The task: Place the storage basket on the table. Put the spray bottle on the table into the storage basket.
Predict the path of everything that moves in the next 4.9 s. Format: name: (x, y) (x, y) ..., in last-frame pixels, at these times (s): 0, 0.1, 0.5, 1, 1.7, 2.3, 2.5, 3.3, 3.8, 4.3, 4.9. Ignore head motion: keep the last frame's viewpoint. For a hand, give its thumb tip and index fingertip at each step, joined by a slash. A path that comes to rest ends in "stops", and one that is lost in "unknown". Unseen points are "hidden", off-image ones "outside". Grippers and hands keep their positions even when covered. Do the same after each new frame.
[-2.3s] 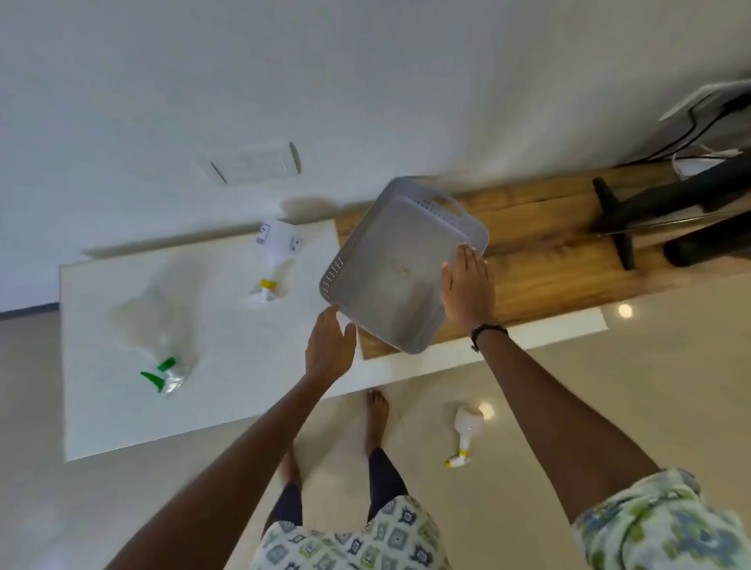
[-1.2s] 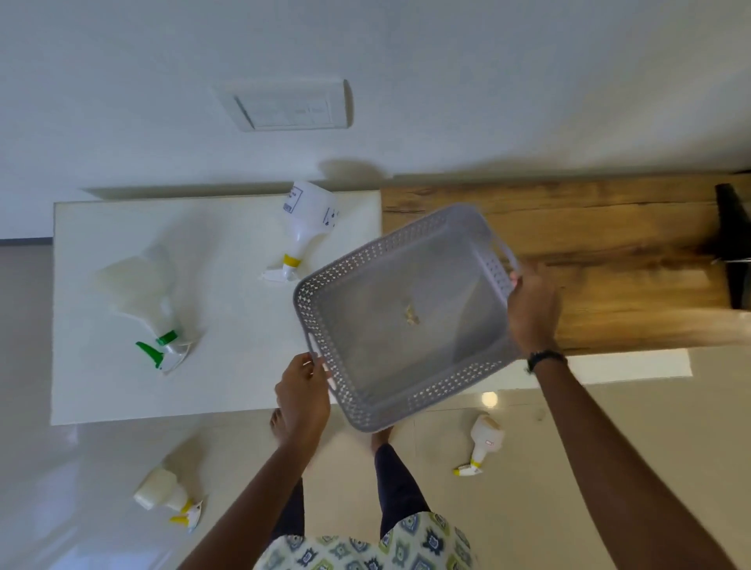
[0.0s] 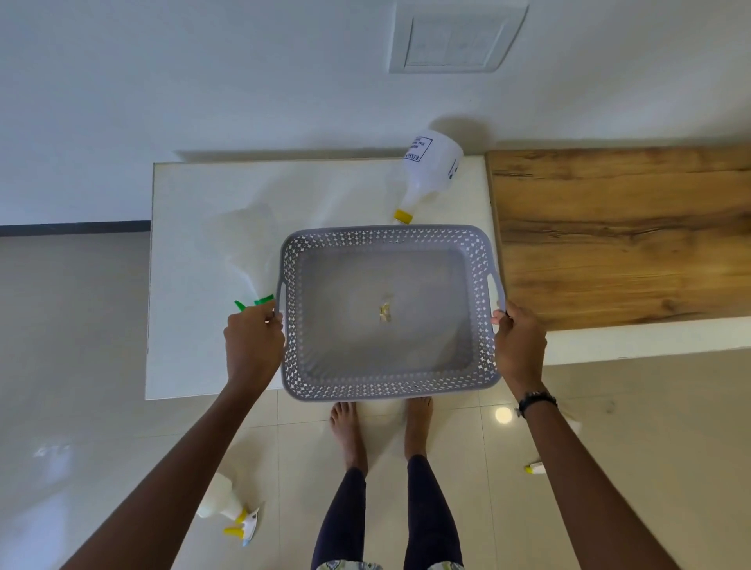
gray perforated storage basket: (391, 311) (389, 312) (390, 309) (390, 309) (390, 309) (390, 309) (390, 309) (390, 309) (386, 294) (378, 235) (379, 245)
labeled white spray bottle with yellow collar: (427, 170) (427, 170) (427, 170) (425, 163) (495, 198) (452, 262) (458, 263) (453, 266) (439, 201) stops
left hand: (274, 313)/(278, 304) (273, 311)/(275, 299) (351, 241)/(347, 217) (381, 222)/(377, 203) (422, 259)/(413, 213) (479, 262)/(450, 254) (489, 259)/(459, 263) (461, 286)/(432, 258) (342, 405)/(358, 380) (332, 325)/(346, 313) (334, 316)/(326, 305)
right hand: (502, 314)/(500, 307) (504, 308)/(506, 297) (449, 214)/(424, 188) (420, 202)/(396, 195) (510, 230)/(506, 196) (498, 291)/(489, 246) (466, 310)/(481, 264) (475, 294)/(492, 266) (440, 391)/(431, 372) (426, 315)/(414, 307) (407, 327)/(407, 309)

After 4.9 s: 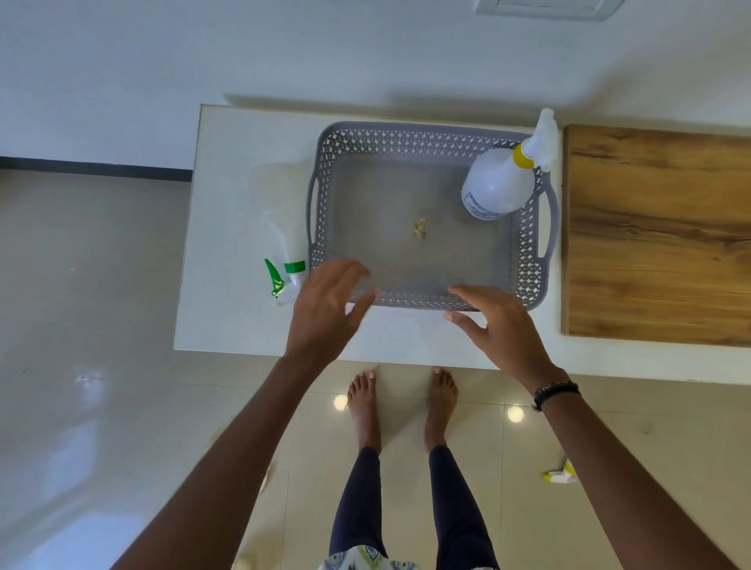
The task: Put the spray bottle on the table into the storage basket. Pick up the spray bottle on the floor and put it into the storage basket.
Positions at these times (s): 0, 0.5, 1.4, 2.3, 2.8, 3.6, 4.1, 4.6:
spray bottle with green trigger: (283, 214) (281, 210) (402, 186) (427, 182) (432, 177) (438, 173) stops
left hand: (373, 289)/(365, 276) (301, 250)/(277, 255) (412, 166)/(421, 211) (419, 207)/(410, 168) (420, 204)/(403, 164) (302, 366)/(316, 359) outside/(226, 561) (214, 560)/(218, 551)
right hand: (450, 312)/(453, 291) (378, 282)/(373, 267) (395, 211)/(433, 166) (414, 202)/(455, 167) (429, 201)/(463, 173) (373, 352)/(365, 337) (321, 517)/(310, 509) (283, 531)/(278, 531)

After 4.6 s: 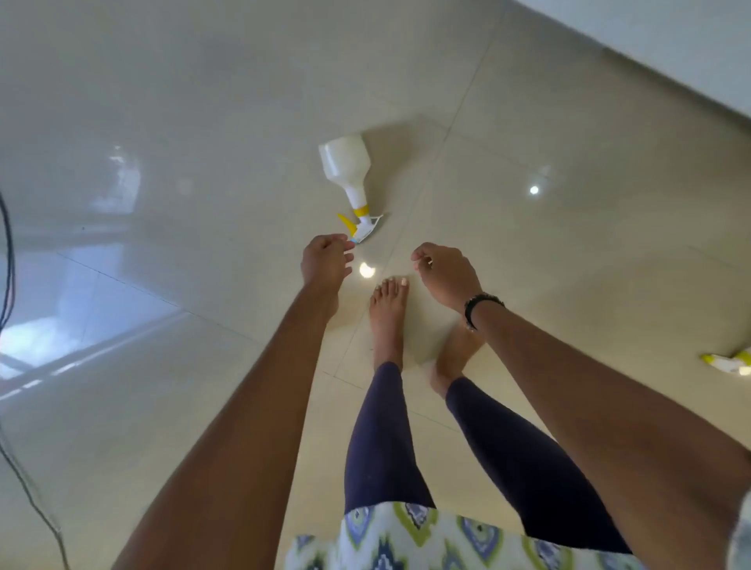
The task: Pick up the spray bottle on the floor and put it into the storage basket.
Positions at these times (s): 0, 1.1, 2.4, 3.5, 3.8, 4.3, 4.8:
spray bottle with yellow trigger and blue nozzle: (349, 172) (343, 137) hidden outside outside outside outside
left hand: (344, 246)/(348, 239) (371, 167)/(368, 188) unknown
right hand: (427, 259)/(414, 261) (373, 180)/(375, 190) unknown

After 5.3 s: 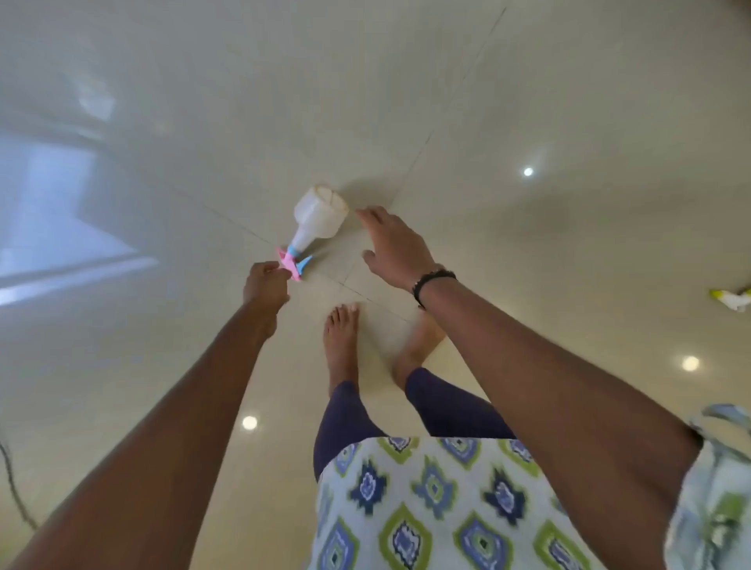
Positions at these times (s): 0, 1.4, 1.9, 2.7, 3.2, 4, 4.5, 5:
spray bottle with pink head and blue trigger: (316, 219) outside outside hidden outside outside stops
left hand: (287, 273)/(281, 265) outside unknown
right hand: (372, 248)/(358, 210) (467, 34)/outside unknown

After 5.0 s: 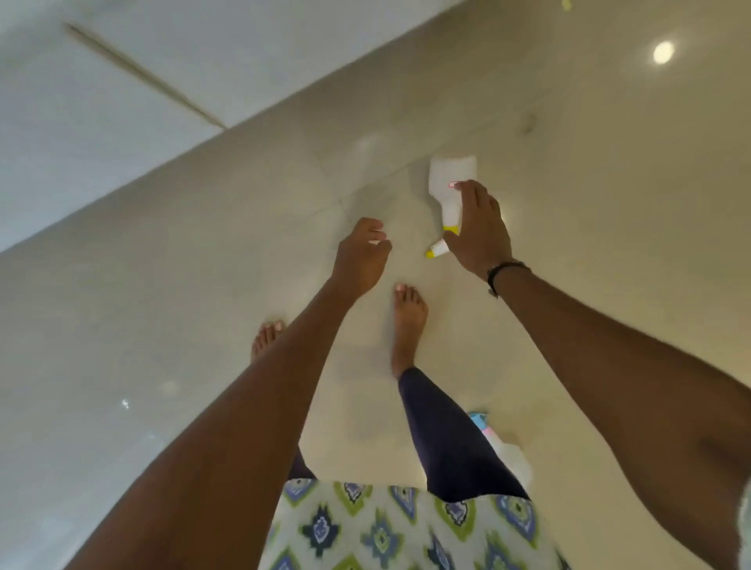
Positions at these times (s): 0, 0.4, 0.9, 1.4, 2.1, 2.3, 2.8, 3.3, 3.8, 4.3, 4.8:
spray bottle with yellow collar and yellow nozzle: (453, 190) (446, 190) (387, 203) (86, 213) hidden outside outside outside outside outside outside
left hand: (385, 244)/(381, 231) (405, 215)/(401, 207) (353, 233)/(348, 228) (94, 297)/(120, 323) unknown
right hand: (452, 235)/(458, 189) (432, 203)/(443, 156) (370, 206)/(391, 164) (13, 207)/(74, 117) unknown

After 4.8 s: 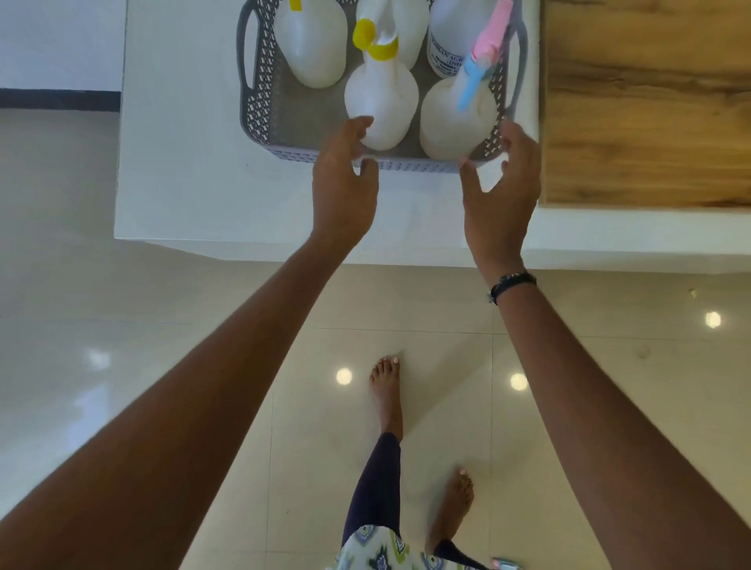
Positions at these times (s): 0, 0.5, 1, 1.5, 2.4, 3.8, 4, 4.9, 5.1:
spray bottle with blue head and pink trigger: (507, 564) (507, 564) (507, 564) (507, 564) (490, 556) (355, 354) (340, 277) (318, 115) (326, 126)
left hand: (364, 162)/(366, 123) (459, 443)/(466, 418) outside outside outside (389, 552)/(330, 478) (369, 420)/(303, 351) (297, 87)/(264, 42) (294, 93)/(281, 63)
right hand: (464, 163)/(504, 130) (516, 433)/(530, 405) outside outside outside (336, 564)/(370, 474) (313, 441)/(347, 348) (274, 125)/(295, 49) (294, 118)/(295, 64)

